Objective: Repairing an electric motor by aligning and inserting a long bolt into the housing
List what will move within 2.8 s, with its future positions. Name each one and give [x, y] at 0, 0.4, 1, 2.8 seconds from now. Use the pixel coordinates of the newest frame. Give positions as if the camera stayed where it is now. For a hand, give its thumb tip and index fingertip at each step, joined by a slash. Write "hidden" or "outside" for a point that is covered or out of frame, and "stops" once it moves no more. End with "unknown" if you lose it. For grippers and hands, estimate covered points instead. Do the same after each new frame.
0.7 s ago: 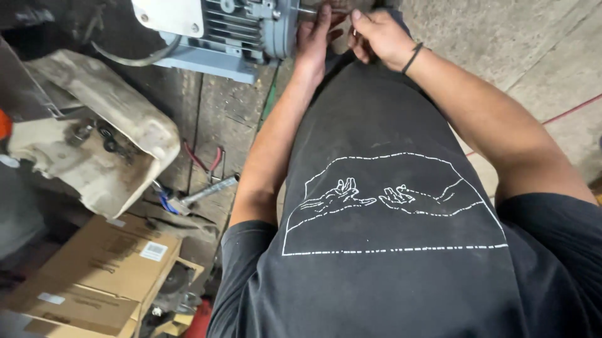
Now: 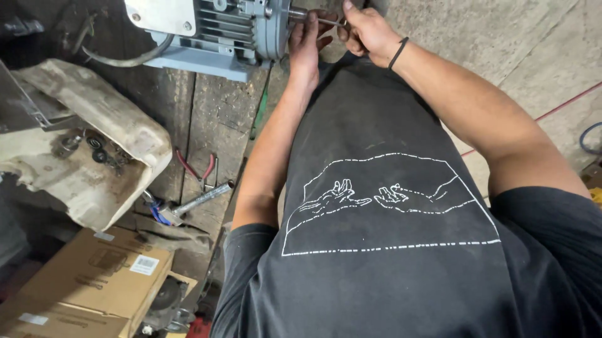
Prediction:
left hand: [314, 14]/[326, 14] [314, 12]/[324, 14] [307, 18]/[310, 29] outside/[137, 23]
right hand: [348, 2]/[342, 36] [341, 14]/[347, 10] [315, 32]/[330, 30] outside

